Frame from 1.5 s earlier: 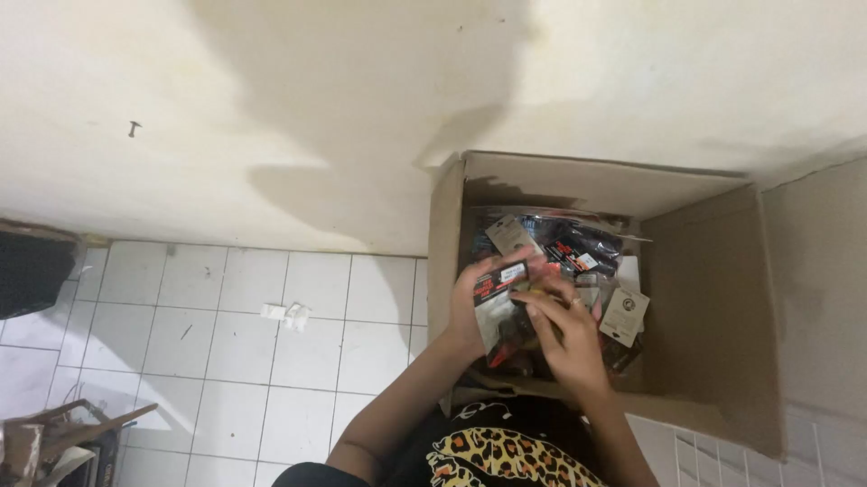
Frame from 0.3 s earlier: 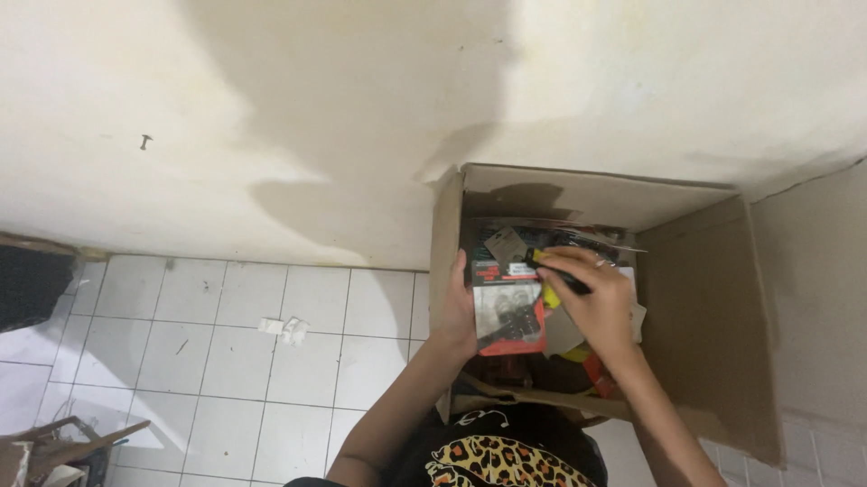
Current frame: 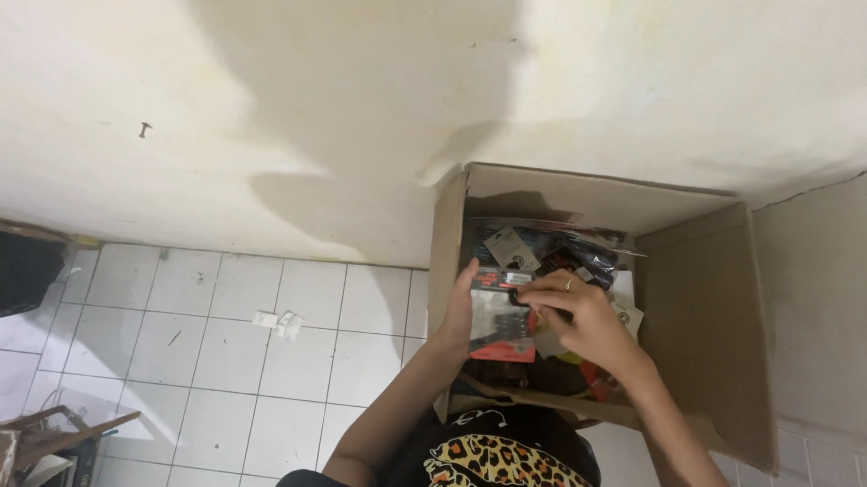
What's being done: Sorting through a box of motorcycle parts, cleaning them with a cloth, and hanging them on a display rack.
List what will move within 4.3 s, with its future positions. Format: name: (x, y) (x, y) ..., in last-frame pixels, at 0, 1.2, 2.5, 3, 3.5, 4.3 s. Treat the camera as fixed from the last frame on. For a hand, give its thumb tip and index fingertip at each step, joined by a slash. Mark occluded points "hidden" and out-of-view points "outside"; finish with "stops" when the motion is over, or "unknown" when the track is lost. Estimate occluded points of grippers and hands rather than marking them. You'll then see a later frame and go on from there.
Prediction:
clear parts packet with black and red card: (501, 315) (506, 311) (506, 306) (510, 295) (494, 288) (503, 293)
yellow and dark grey cleaning cloth: (553, 322) (553, 329) (567, 286) (571, 305) (548, 332) (535, 348)
left hand: (499, 252)/(505, 254) (500, 257)/(504, 255) (473, 250)/(524, 255) (487, 248)/(537, 258) (442, 257)/(479, 224) (460, 249)/(502, 229)
right hand: (545, 303)/(522, 293) (527, 295)/(510, 290) (494, 292)/(488, 285) (506, 319)/(492, 311) (505, 353)/(505, 343) (534, 341)/(539, 329)

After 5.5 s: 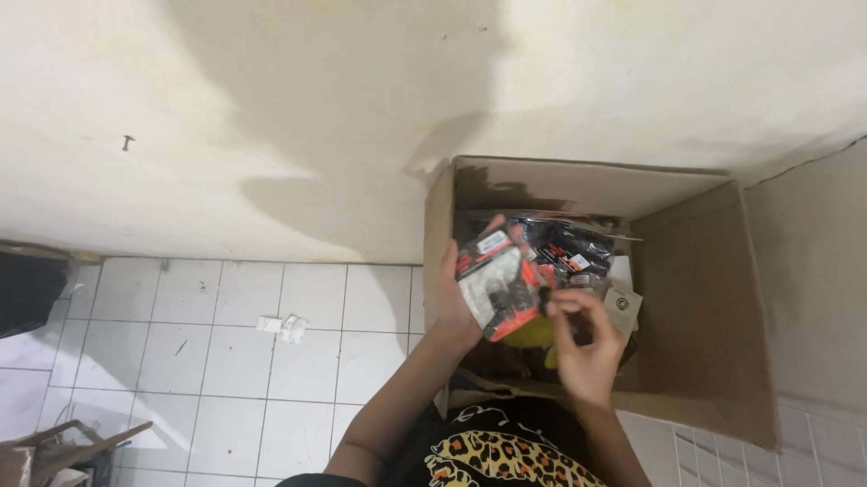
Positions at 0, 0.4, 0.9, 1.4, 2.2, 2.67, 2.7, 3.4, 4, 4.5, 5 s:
clear parts packet with black and red card: (499, 284) (512, 306) (511, 277) (493, 298) (501, 302) (511, 311) (512, 311) (516, 323) (502, 325) (499, 343) (493, 340)
yellow and dark grey cleaning cloth: (542, 334) (540, 314) (545, 304) (526, 275) (529, 260) (546, 291) (547, 288) (535, 269) (563, 294) (567, 334) (522, 360)
left hand: (449, 238)/(498, 216) (509, 236)/(543, 250) (468, 250)/(537, 244) (482, 259)/(528, 228) (470, 255)/(517, 242) (497, 273)/(515, 273) (497, 273)/(516, 273) (507, 266)/(531, 272) (495, 245)/(524, 256) (492, 267)/(509, 279) (477, 272)/(520, 269)
right hand: (550, 305)/(555, 293) (528, 298)/(522, 298) (498, 329)/(490, 295) (507, 315)/(513, 259) (531, 290)/(530, 243) (548, 282)/(552, 255) (547, 281)/(555, 255) (543, 285)/(528, 282) (516, 306)/(509, 300) (507, 329)/(497, 328) (541, 344)/(535, 330)

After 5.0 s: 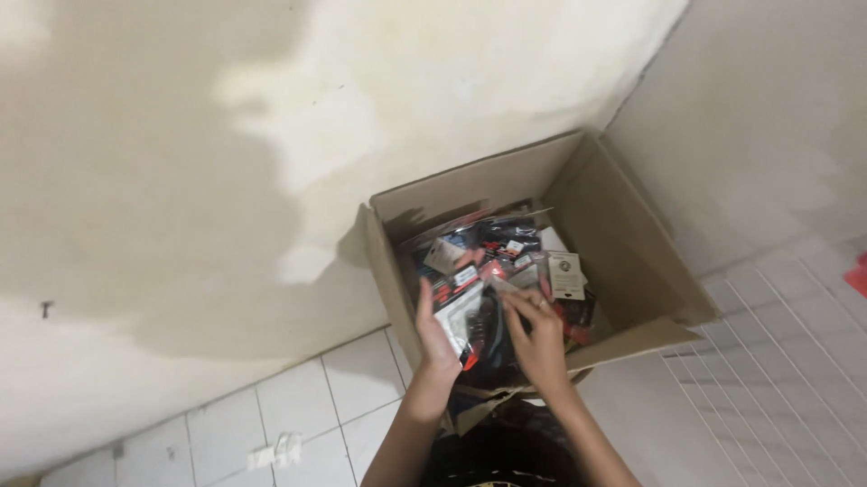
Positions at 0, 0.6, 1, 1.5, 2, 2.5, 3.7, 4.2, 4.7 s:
clear parts packet with black and red card: (463, 317) (432, 304) (467, 303) (424, 282) outside outside outside outside hidden
yellow and dark grey cleaning cloth: (504, 338) (501, 337) (478, 339) (504, 307) (525, 307) stops
left hand: (424, 264)/(459, 251) (390, 306)/(419, 242) (437, 304)/(476, 281) (441, 294)/(454, 254) outside outside outside outside (468, 396)/(473, 386)
right hand: (506, 306)/(496, 297) (462, 369)/(461, 358) (458, 335)/(458, 327) (570, 321)/(574, 305) outside outside outside unknown

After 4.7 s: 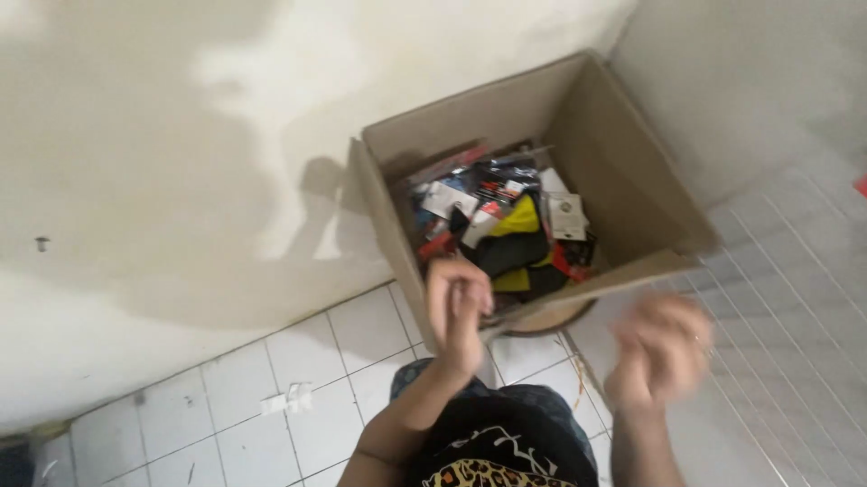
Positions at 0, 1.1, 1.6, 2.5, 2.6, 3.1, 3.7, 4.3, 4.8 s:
yellow and dark grey cleaning cloth: (515, 246) (520, 225) (501, 216) (518, 231) (518, 230) (523, 233) (572, 225) (549, 206) (534, 209)
left hand: (479, 286)/(483, 279) (490, 227)/(503, 241) (486, 223)/(462, 190) (521, 232)/(484, 198) (516, 230)/(484, 200) (518, 236)/(516, 200) (537, 231)/(532, 208) (533, 216)/(529, 224) (515, 226)/(469, 192)
right hand: (632, 323)/(617, 325) (531, 205)/(521, 186) (538, 228)/(539, 224) (538, 239)/(531, 210) (538, 238)/(532, 209) (535, 231)/(534, 219) (611, 196)/(612, 187) (602, 158)/(593, 147) (572, 231)/(562, 186)

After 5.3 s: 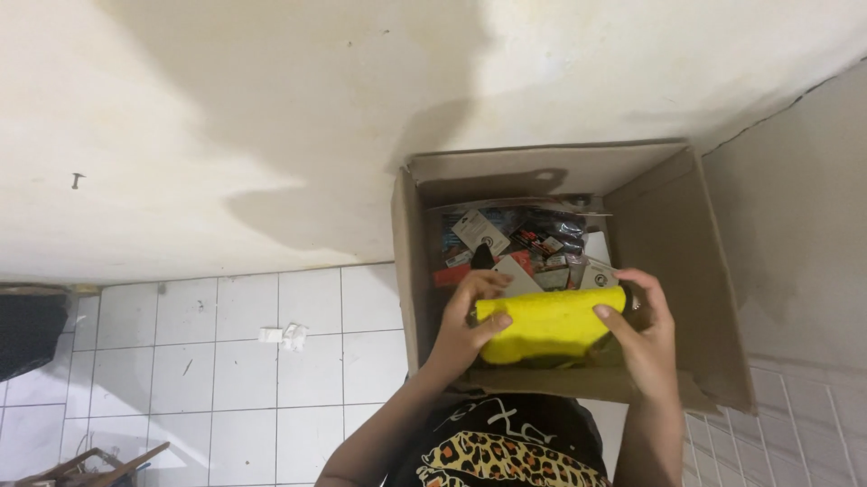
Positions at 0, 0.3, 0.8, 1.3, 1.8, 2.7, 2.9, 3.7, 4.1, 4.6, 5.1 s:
yellow and dark grey cleaning cloth: (549, 325) (545, 310) (550, 300) (511, 290) (521, 313) (538, 335) (540, 338) (544, 327) (648, 301) (575, 254) (549, 251)
clear plastic parts bag with red label: hidden hidden hidden hidden hidden hidden hidden hidden (566, 242) (547, 277) (516, 287)
left hand: (525, 322)/(501, 302) (527, 336)/(511, 295) (523, 320)/(516, 299) (484, 303)/(501, 286) (510, 312)/(498, 283) (497, 281)/(485, 219) (504, 282)/(517, 257) (496, 299)/(504, 287) (543, 237)/(547, 226) (534, 288)/(546, 225) (502, 229)/(533, 258)
right hand: (593, 307)/(613, 274) (594, 302)/(598, 249) (583, 310)/(600, 284) (498, 348)/(493, 315) (525, 347)/(538, 317) (547, 361)/(542, 330) (547, 360)/(540, 334) (552, 345)/(549, 317) (663, 286)/(676, 278) (568, 274)/(581, 237) (545, 262)/(556, 226)

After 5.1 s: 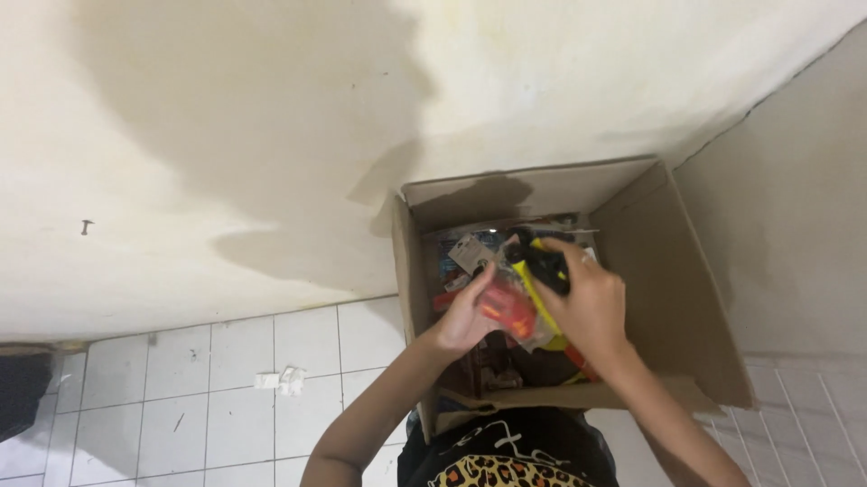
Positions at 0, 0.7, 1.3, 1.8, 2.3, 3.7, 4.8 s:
yellow and dark grey cleaning cloth: (540, 271) (493, 277) (522, 271) (503, 285) (513, 290) (493, 339) (473, 259)
clear plastic parts bag with red label: (512, 306) (474, 302) (482, 294) (479, 303) (497, 320) (500, 293) (460, 292)
left hand: (494, 251)/(526, 277) (505, 299)/(501, 259) (507, 304)/(494, 260) (514, 309)/(506, 273) (522, 305)/(519, 274) (505, 304)/(513, 288) (489, 299)/(464, 255)
right hand: (538, 281)/(544, 247) (483, 294)/(488, 260) (509, 283)/(516, 246) (502, 297)/(495, 260) (517, 305)/(497, 274) (505, 344)/(481, 306) (456, 277)/(460, 243)

